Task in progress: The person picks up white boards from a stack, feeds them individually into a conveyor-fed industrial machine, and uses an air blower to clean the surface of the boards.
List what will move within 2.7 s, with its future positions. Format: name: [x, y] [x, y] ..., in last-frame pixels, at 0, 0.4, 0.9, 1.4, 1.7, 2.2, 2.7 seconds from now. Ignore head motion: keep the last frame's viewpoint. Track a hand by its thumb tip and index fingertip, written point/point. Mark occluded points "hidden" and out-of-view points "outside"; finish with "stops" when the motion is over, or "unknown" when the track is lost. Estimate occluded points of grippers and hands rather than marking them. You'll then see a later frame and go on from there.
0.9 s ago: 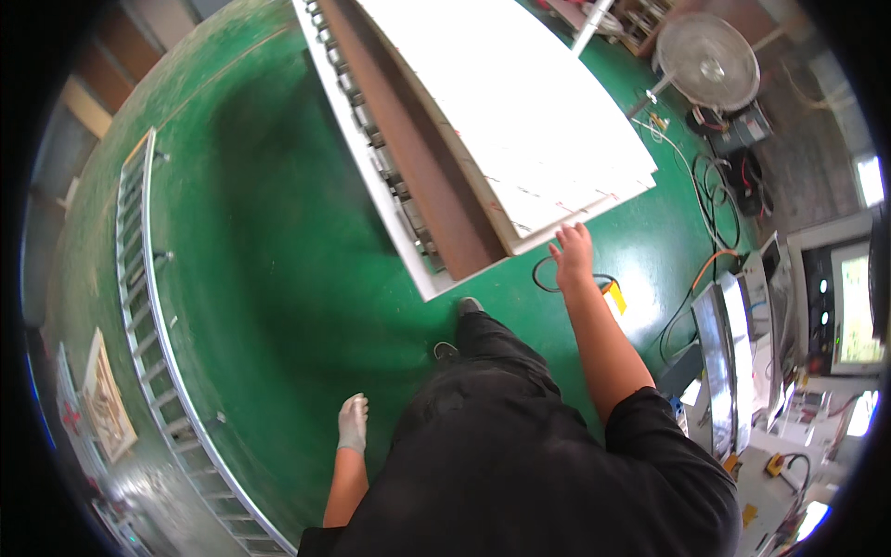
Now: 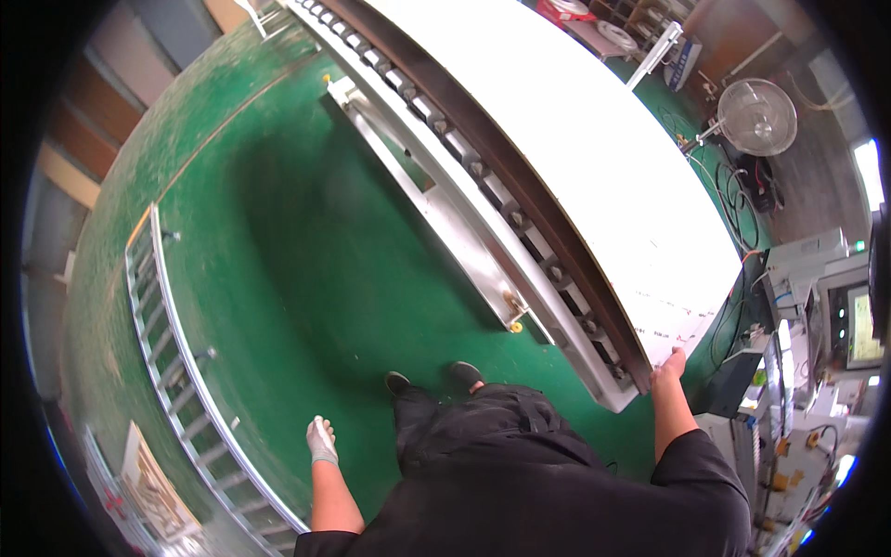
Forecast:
white board with printed film: [585, 139] [516, 119] [512, 119] [524, 136] [532, 134] [524, 103] [487, 87]
left hand: [318, 417]/[321, 416] [307, 272]/[321, 276] [355, 148]/[366, 163] [413, 75]/[428, 89] [431, 70]/[445, 85] [438, 72]/[452, 92] [418, 78]/[427, 110]
right hand: [674, 346]/[668, 339] [597, 394]/[593, 396] [571, 406]/[556, 408] [515, 433]/[501, 435] [514, 426]/[492, 428] [511, 426]/[492, 427] [638, 210]/[649, 216]

